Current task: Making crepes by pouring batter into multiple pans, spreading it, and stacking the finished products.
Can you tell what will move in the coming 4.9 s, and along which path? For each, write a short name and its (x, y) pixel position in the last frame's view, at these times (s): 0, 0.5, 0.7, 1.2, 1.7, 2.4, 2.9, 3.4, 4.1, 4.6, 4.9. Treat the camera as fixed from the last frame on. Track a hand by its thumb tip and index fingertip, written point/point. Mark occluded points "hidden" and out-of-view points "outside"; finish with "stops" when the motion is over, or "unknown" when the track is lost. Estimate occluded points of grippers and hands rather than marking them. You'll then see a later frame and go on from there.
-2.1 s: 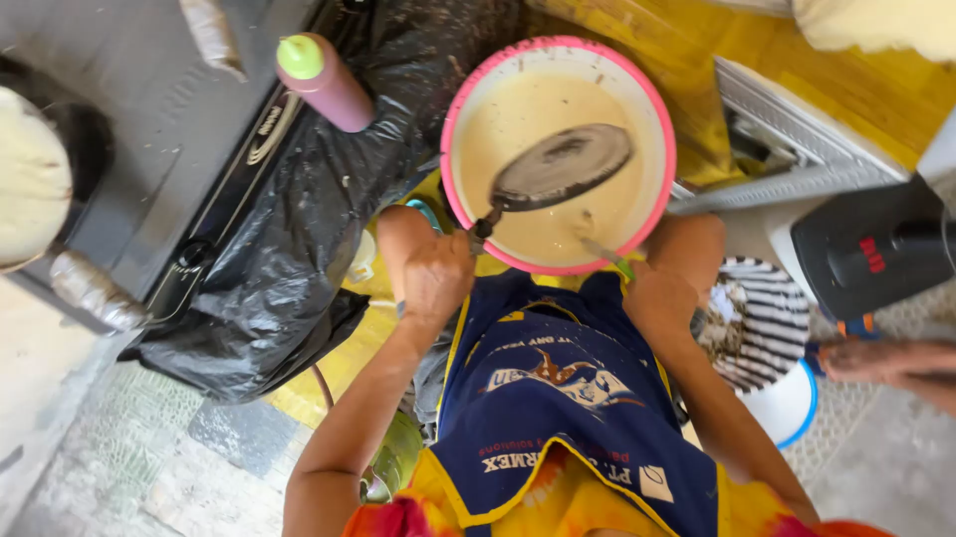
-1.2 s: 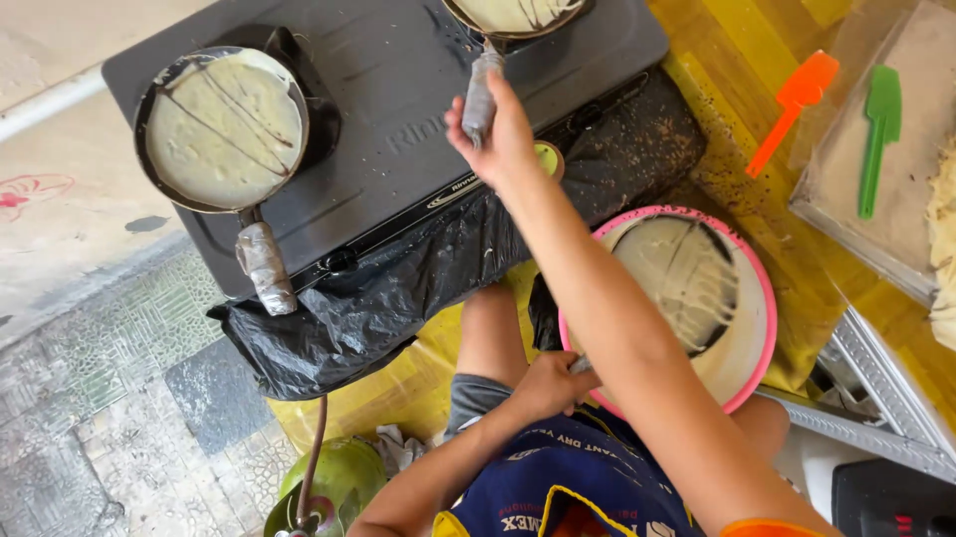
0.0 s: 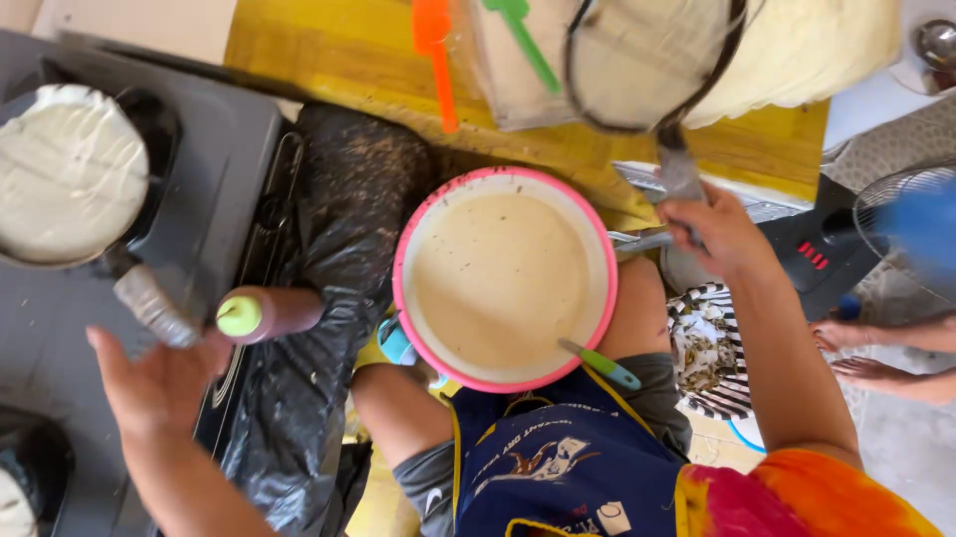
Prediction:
black frying pan with wrapped handle: (654, 52) (667, 14) (664, 4) (187, 308) (215, 479) (509, 344) (306, 356) (62, 505) (600, 248) (737, 331) (764, 351)
squeeze bottle with green cap: (269, 313) (269, 313) (269, 313) (282, 296) (295, 279) (596, 350) (435, 263) (310, 262) stops
green plastic spatula: (520, 37) (520, 37) (520, 37) (520, 37) (520, 37) (520, 37) (520, 37) (520, 37) (696, 250) (771, 354) (763, 398)
left hand: (94, 343)/(193, 324) (301, 480)/(354, 490) (371, 438)/(391, 461) (470, 398)/(418, 361) outside (511, 443)/(512, 464) (413, 496)/(415, 517) (310, 516)/(344, 515) (578, 371)/(572, 395) (680, 415)/(661, 430) (691, 413)/(680, 437)
right hand: (669, 204)/(672, 195) (735, 115)/(748, 56) (744, 96)/(765, 21) (440, 335)/(420, 369) (277, 299)/(298, 243) (572, 381)/(586, 334) (414, 290)/(425, 225) (438, 139)/(418, 116) (715, 294)/(717, 274) (777, 403)/(777, 392) (766, 396)/(774, 392)

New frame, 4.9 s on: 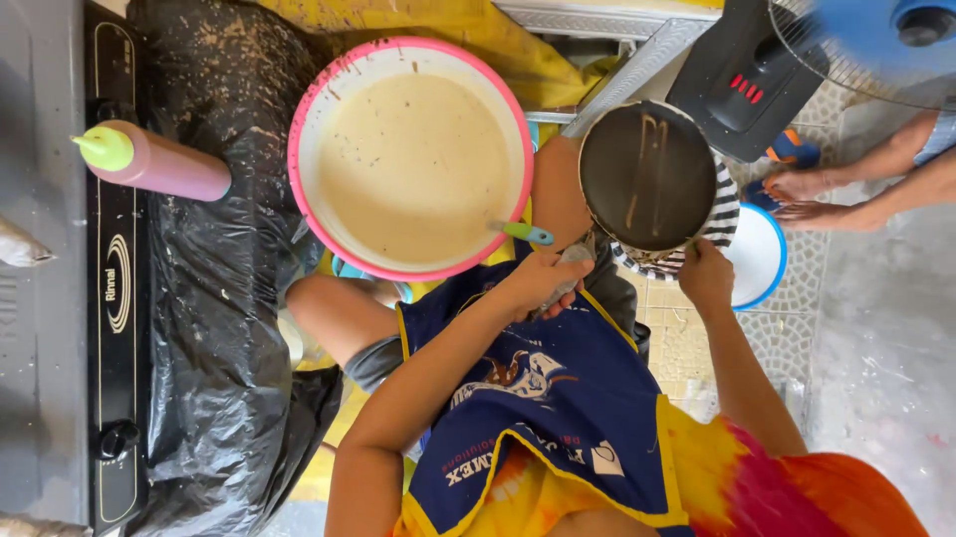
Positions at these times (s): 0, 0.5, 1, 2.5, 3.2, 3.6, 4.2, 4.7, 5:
black frying pan with wrapped handle: (648, 176) (334, 138) (306, 210) (315, 169) (352, 130) (414, 187) (427, 147) (426, 147) (416, 139)
ladle with green handle: (520, 231) (520, 231) (520, 231) (413, 125) (410, 175) (455, 141) (511, 109) (505, 90) (513, 75)
green plastic spatula: (692, 251) (485, 38) outside stops
left hand: (587, 259)/(578, 285) (406, 313)/(409, 324) (376, 337)/(383, 351) (341, 267)/(362, 286) (390, 255)/(414, 268) (396, 261)/(401, 284) (413, 282)/(417, 297) (402, 290)/(407, 304) (374, 298)/(379, 311)
right hand: (696, 249)/(704, 244) (537, 93)/(529, 52) (457, 189)/(463, 148) (541, 151)/(506, 122) (536, 197)/(504, 175) (544, 179)/(534, 147) (606, 184)/(601, 149) (605, 165)/(601, 130) (614, 161)/(615, 133)

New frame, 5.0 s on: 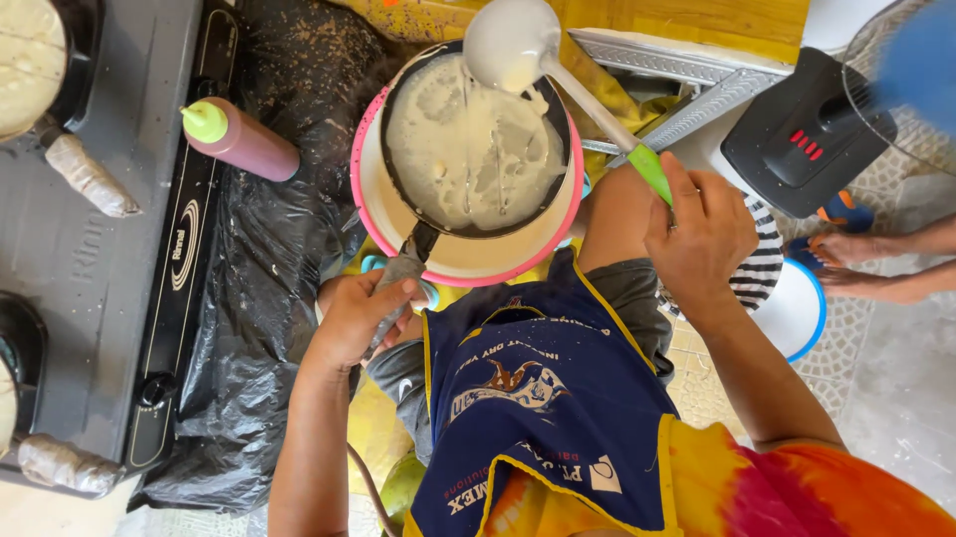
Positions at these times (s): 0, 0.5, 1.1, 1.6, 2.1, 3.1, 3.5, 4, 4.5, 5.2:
black frying pan with wrapped handle: (475, 140) (469, 139) (487, 159) (430, 165) (459, 168) (132, 351) outside outside stops
black frying pan with wrapped handle: (12, 410) (12, 410) (12, 410) (12, 410) (12, 410) outside (136, 114) outside outside (72, 385)
ladle with green handle: (575, 92) (579, 96) (548, 88) (549, 192) (538, 236) (555, 242) stops
left hand: (414, 283)/(415, 296) (411, 288)/(422, 305) (436, 289)/(440, 305) (394, 297)/(369, 304) (399, 281)/(389, 278) (193, 429)/(220, 426) (61, 442)/(103, 428) unknown
right hand: (662, 184)/(667, 157) (674, 195)/(689, 165) (629, 170)/(641, 142) (607, 233)/(609, 215) (561, 256)/(564, 238) outside (311, 221)/(279, 223) outside outside (274, 196)/(287, 132)

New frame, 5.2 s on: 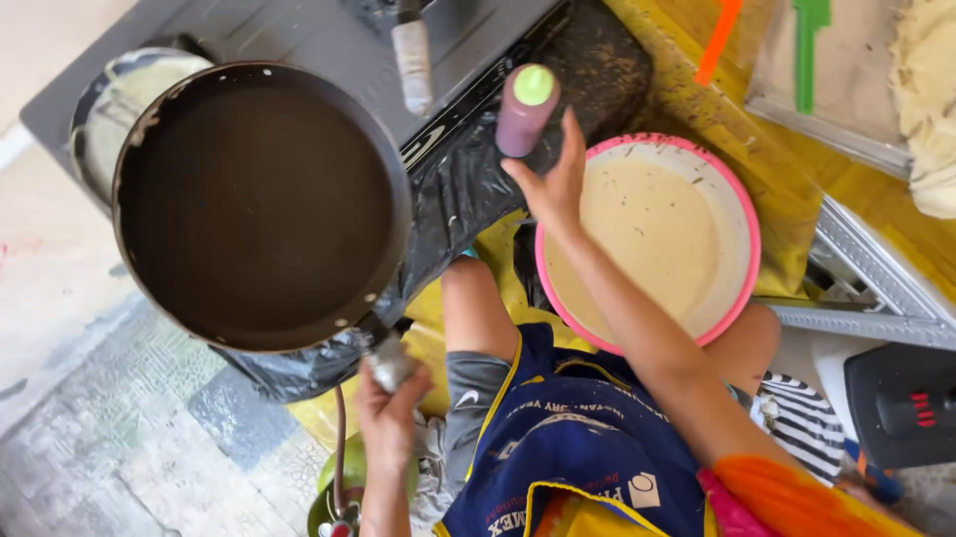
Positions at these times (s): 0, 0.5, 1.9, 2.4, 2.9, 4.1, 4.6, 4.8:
black frying pan with wrapped handle: (261, 206) (535, 242) (372, 223) (597, 242) (620, 220) (662, 178) (702, 264) (703, 255)
ladle with green handle: (689, 354) (689, 354) hidden (698, 332) (768, 300) (711, 251) (727, 254) (779, 250)
squeeze bottle with green cap: (526, 110) (669, 212) (512, 119) stops
left hand: (430, 361)/(414, 347) (512, 354)/(498, 371) (445, 384)/(442, 391) (543, 342)/(523, 363) (549, 294)/(511, 296) (604, 282)/(612, 309) (627, 325)/(605, 340) (614, 336)/(600, 348)
right hand: (513, 163)/(561, 121) (632, 217)/(643, 178) (486, 149)/(539, 91) (731, 339)/(746, 356) (857, 354)/(853, 338) (809, 346)/(805, 317) (781, 344)/(790, 314) (821, 351)/(838, 324)

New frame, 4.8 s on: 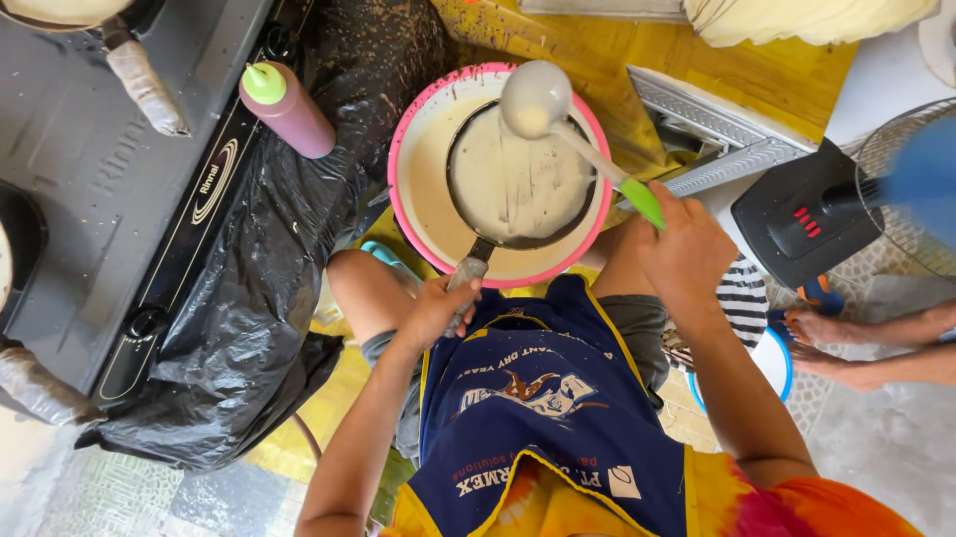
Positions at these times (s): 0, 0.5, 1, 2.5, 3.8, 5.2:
black frying pan with wrapped handle: (72, 12) (72, 12) (72, 12) outside outside (415, 234)
black frying pan with wrapped handle: (521, 173) (486, 172) (485, 195) outside (153, 105) (153, 105)
ladle with green handle: (578, 142) (597, 136) (561, 241) (589, 270) stops
squeeze bottle with green cap: (287, 109) (287, 109) (287, 109) (287, 109) (287, 109) (496, 218)
left hand: (481, 280)/(478, 296) (454, 274)/(431, 279) (432, 276)/(414, 288) (165, 81)/(201, 107) (433, 251)/(449, 289) (426, 336)/(417, 356)
right hand: (647, 218)/(652, 187) (655, 208)/(664, 183) (592, 272)/(589, 250) outside (790, 9)/outside (477, 245)/(485, 183)

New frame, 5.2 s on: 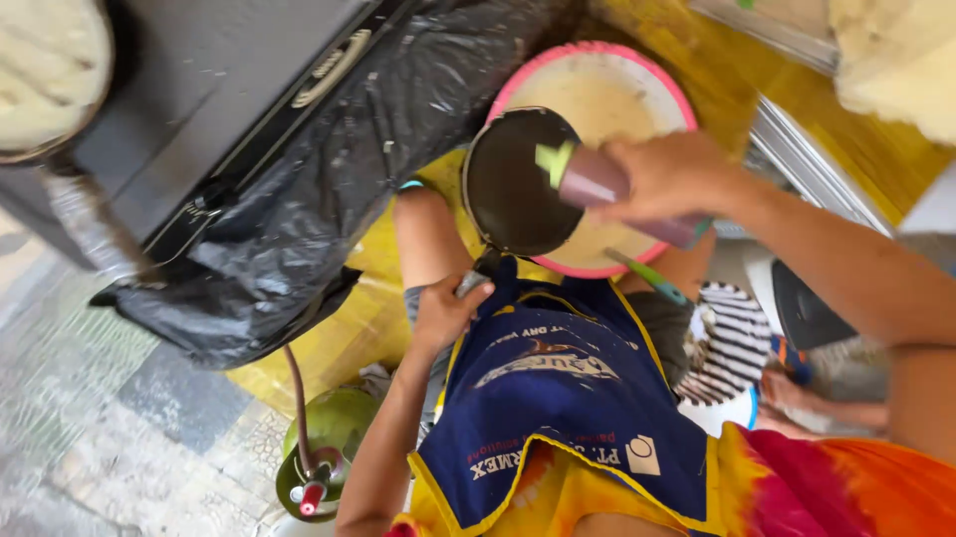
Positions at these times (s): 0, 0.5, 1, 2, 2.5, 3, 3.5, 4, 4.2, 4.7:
black frying pan with wrapped handle: (523, 182) (616, 189) (444, 106) (563, 165) (585, 134) (563, 102) (596, 87) (649, 178) (661, 170) (681, 167)
ladle with green handle: (647, 276) (647, 276) (647, 276) (665, 206) (690, 196) (676, 124) (676, 148) (678, 161) (711, 158) (727, 150)
squeeze bottle with green cap: (620, 191) (712, 221) (605, 79) (419, 34) stops
left hand: (491, 289)/(472, 306) (563, 283)/(540, 296) (454, 293)/(434, 295) (502, 259)/(474, 248) (522, 210)/(484, 225) (512, 184)/(502, 209) (556, 220)/(555, 233) (587, 232)/(566, 248) (581, 248)/(561, 261) (590, 257)/(576, 267)
right hand: (591, 212)/(609, 154) (676, 255)/(702, 216) (581, 98)/(617, 39) (714, 230)/(713, 231) (786, 256)/(777, 222) (752, 214)/(760, 177) (768, 245)/(767, 211) (734, 245)/(740, 215) (756, 252)/(769, 224) (767, 250)/(791, 225)

